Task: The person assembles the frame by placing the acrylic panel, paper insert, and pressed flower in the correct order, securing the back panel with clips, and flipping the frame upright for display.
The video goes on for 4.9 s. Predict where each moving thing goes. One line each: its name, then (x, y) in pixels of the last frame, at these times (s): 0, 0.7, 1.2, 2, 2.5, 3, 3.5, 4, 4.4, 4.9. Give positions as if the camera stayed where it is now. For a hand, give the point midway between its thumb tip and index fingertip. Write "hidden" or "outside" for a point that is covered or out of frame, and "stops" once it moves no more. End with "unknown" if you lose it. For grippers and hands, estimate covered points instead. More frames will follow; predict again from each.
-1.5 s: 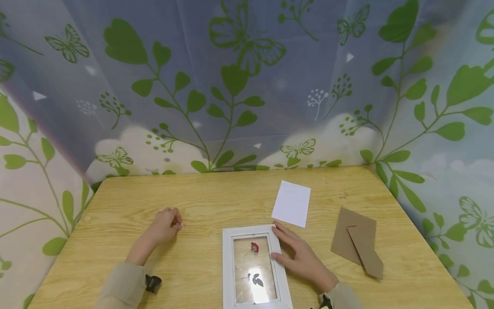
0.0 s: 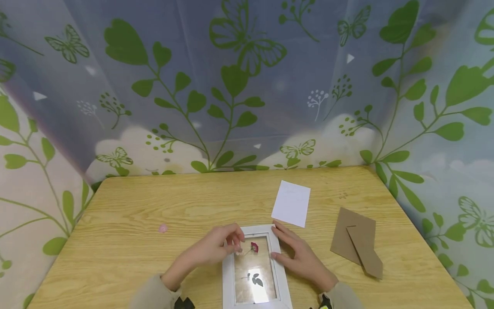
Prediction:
small mauve pressed flower with stem: (239, 251) (245, 262) stops
round pink pressed flower: (163, 228) (163, 228) (163, 228) (163, 228) (163, 228) (163, 228) (164, 228) (165, 226) (169, 222) (196, 223)
left hand: (242, 240) (247, 250) (248, 253) (234, 247) (185, 222) (167, 220) (169, 222) (169, 222) (175, 216) (203, 220)

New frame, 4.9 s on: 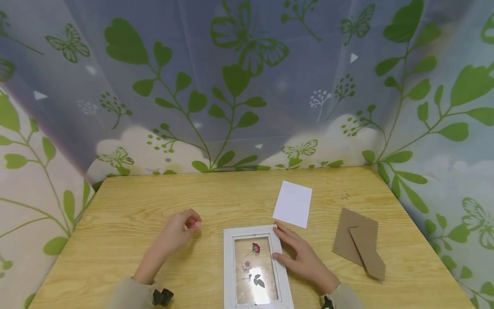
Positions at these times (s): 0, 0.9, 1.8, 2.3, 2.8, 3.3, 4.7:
round pink pressed flower: (198, 224) hidden (266, 267) stops
left hand: (204, 220) (260, 256) (266, 261) (264, 266) (255, 254) (238, 245) (233, 251)

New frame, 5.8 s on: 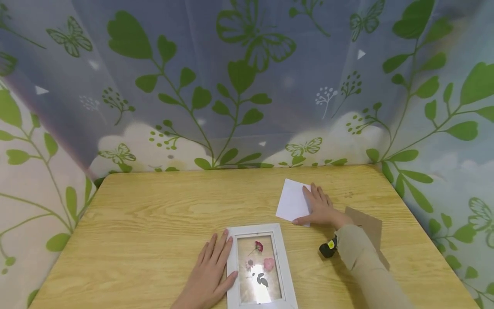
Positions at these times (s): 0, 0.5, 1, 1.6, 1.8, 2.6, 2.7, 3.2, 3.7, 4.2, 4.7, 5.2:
white paper insert: (296, 202) (296, 205) (295, 206) (292, 208) (290, 208) (300, 200) (300, 200) (298, 204) (302, 228) (275, 254) (262, 268) (261, 266)
right hand: (297, 200) (297, 203) (296, 205) (291, 207) (290, 208) (308, 198) (309, 197) (306, 206) (302, 238) (287, 250) (275, 261) (273, 258)

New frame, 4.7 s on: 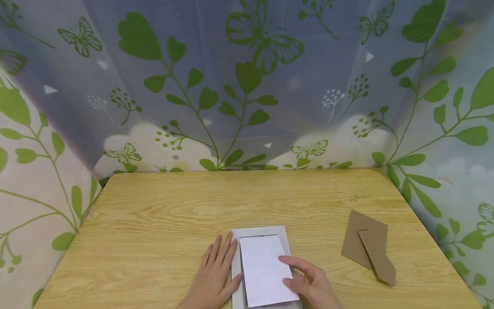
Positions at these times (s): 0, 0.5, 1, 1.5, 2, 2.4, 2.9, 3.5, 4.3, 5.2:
right hand: (280, 264) (278, 260) (276, 261) (276, 260) (276, 263) (277, 267) (274, 276) (271, 275) (269, 270) (266, 233)

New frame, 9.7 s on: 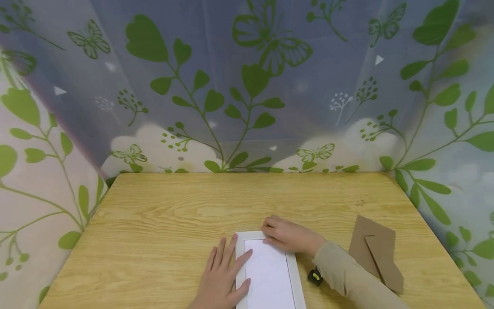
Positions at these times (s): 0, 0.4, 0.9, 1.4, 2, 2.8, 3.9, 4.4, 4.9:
brown back panel with stand: (373, 247) (373, 247) (373, 247) (373, 247) (372, 248) (348, 232) (272, 266) (269, 278) (268, 277)
right hand: (262, 233) (262, 232) (287, 224) (360, 234) (371, 246) (350, 231) (281, 259) (274, 271) (273, 270)

